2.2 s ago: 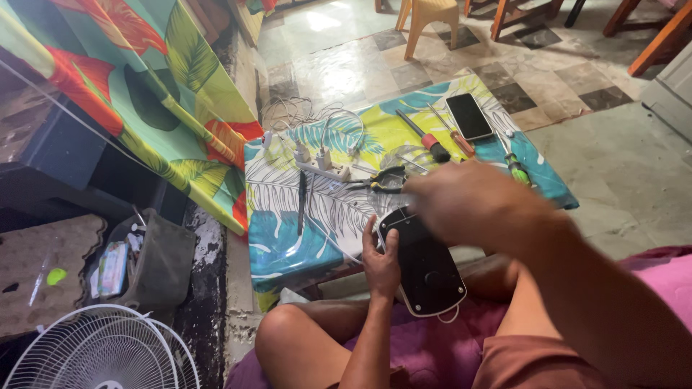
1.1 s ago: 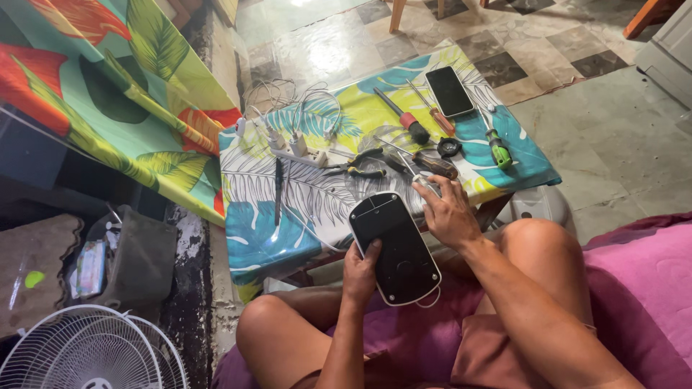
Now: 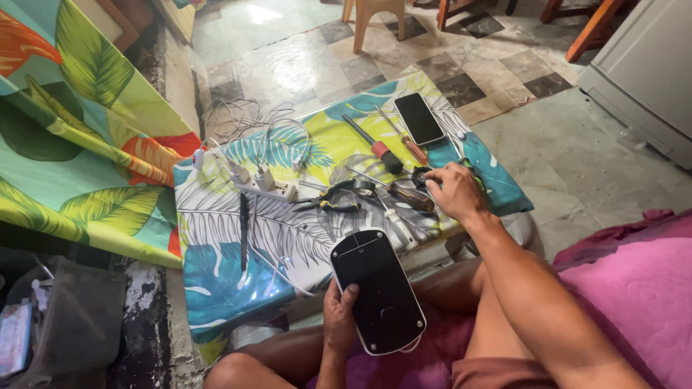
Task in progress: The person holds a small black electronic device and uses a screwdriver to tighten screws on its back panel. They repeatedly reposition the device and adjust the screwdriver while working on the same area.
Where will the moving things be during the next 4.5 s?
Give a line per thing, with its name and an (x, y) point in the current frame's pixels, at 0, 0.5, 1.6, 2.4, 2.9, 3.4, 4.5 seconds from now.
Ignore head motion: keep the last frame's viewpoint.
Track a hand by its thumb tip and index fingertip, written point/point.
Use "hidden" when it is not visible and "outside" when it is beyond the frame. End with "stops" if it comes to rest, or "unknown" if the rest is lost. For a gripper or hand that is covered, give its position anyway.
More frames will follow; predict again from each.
black electronic device with white rim: (377, 292) (366, 284) (360, 282) (366, 282) stops
small round black cap: (422, 176) (423, 172) (419, 171) (415, 171) (433, 162) (436, 170) (428, 169)
left hand: (354, 284)/(355, 264) (330, 279)/(340, 263) (328, 275)/(339, 259) (333, 275)/(343, 256) (335, 275)/(346, 256) (336, 273)/(345, 256) (337, 269)/(347, 253)
right hand: (427, 181)/(427, 174) (427, 170)/(429, 168) (416, 175)/(423, 171) (418, 181)/(422, 167) (425, 168)/(428, 159) (427, 174)/(430, 167) (382, 271)/(376, 260)

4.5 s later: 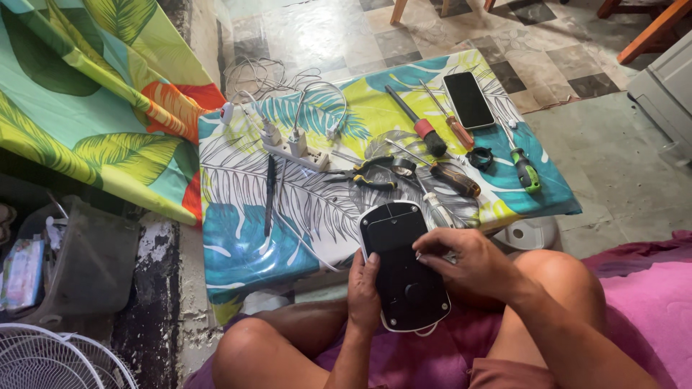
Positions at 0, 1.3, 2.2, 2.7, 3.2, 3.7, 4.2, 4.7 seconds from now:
dark brown and yellow screwdriver: (454, 179) (454, 179) (454, 179) (454, 179) (454, 179) (454, 179) (552, 178) (519, 246)
small silver screw: (417, 255) hidden hidden hidden hidden (411, 268) stops
left hand: (373, 254)/(383, 238) (378, 254)/(389, 243) (377, 253)/(387, 241) (388, 260)/(386, 257) (394, 281)/(410, 266) stops
right hand: (425, 263)/(419, 250) (415, 273)/(412, 266) (413, 281)/(410, 267) (418, 278)/(411, 262) (427, 276)/(416, 255) (459, 205)/(468, 176) (580, 177)/(576, 156) (533, 252)/(544, 209)

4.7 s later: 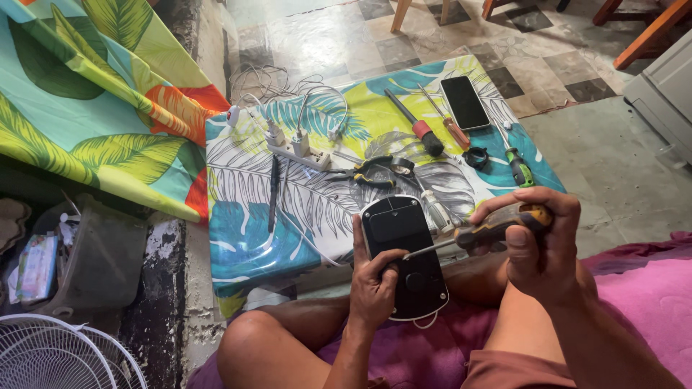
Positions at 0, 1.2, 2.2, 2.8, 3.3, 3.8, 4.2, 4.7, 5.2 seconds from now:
gray and white screwdriver: (435, 209) (435, 209) (482, 242) (461, 246) (445, 257) (442, 254) (439, 257) stops
dark brown and yellow screwdriver: (500, 226) (459, 191) stops
right hand: (512, 231)/(523, 192) (460, 221)/(428, 211) (493, 251)/(502, 218) (467, 251)/(469, 224) (431, 277)/(445, 234) (446, 276)/(444, 227) (445, 281)/(434, 232) (429, 286)/(421, 234) (433, 281)/(428, 228)

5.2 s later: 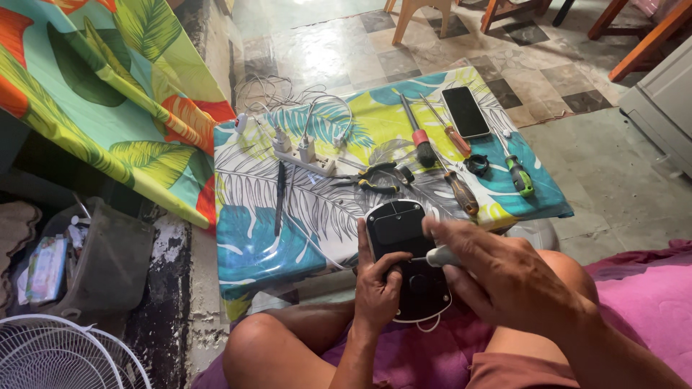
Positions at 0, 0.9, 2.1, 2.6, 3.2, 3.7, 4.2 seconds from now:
right hand: (437, 277)/(433, 226) (443, 281)/(439, 231) (431, 275)/(430, 222) (423, 277)/(409, 236) (439, 278)/(424, 246) (430, 271)/(427, 230) (443, 267)/(433, 230)

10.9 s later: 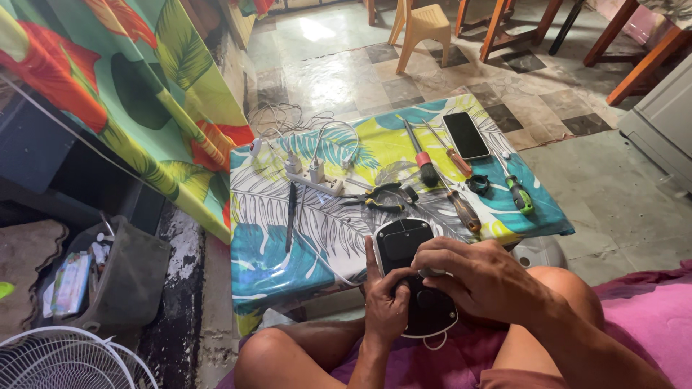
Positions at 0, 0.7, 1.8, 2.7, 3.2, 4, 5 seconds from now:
gray and white screwdriver: (431, 271) (431, 268) (431, 266) (430, 261) (535, 184) (513, 213) (501, 287)
left hand: (403, 286)/(415, 272) (403, 286)/(417, 272) (403, 287)/(417, 272) (404, 287)/(416, 274) (399, 283)/(409, 267) (400, 279)/(407, 273) (418, 276)/(407, 264)
right hand: (424, 282)/(418, 263) (422, 281)/(423, 262) (420, 280)/(420, 260) (421, 274)/(418, 252) (548, 186)/(556, 171) (510, 215)/(513, 203) (499, 293)/(495, 277)

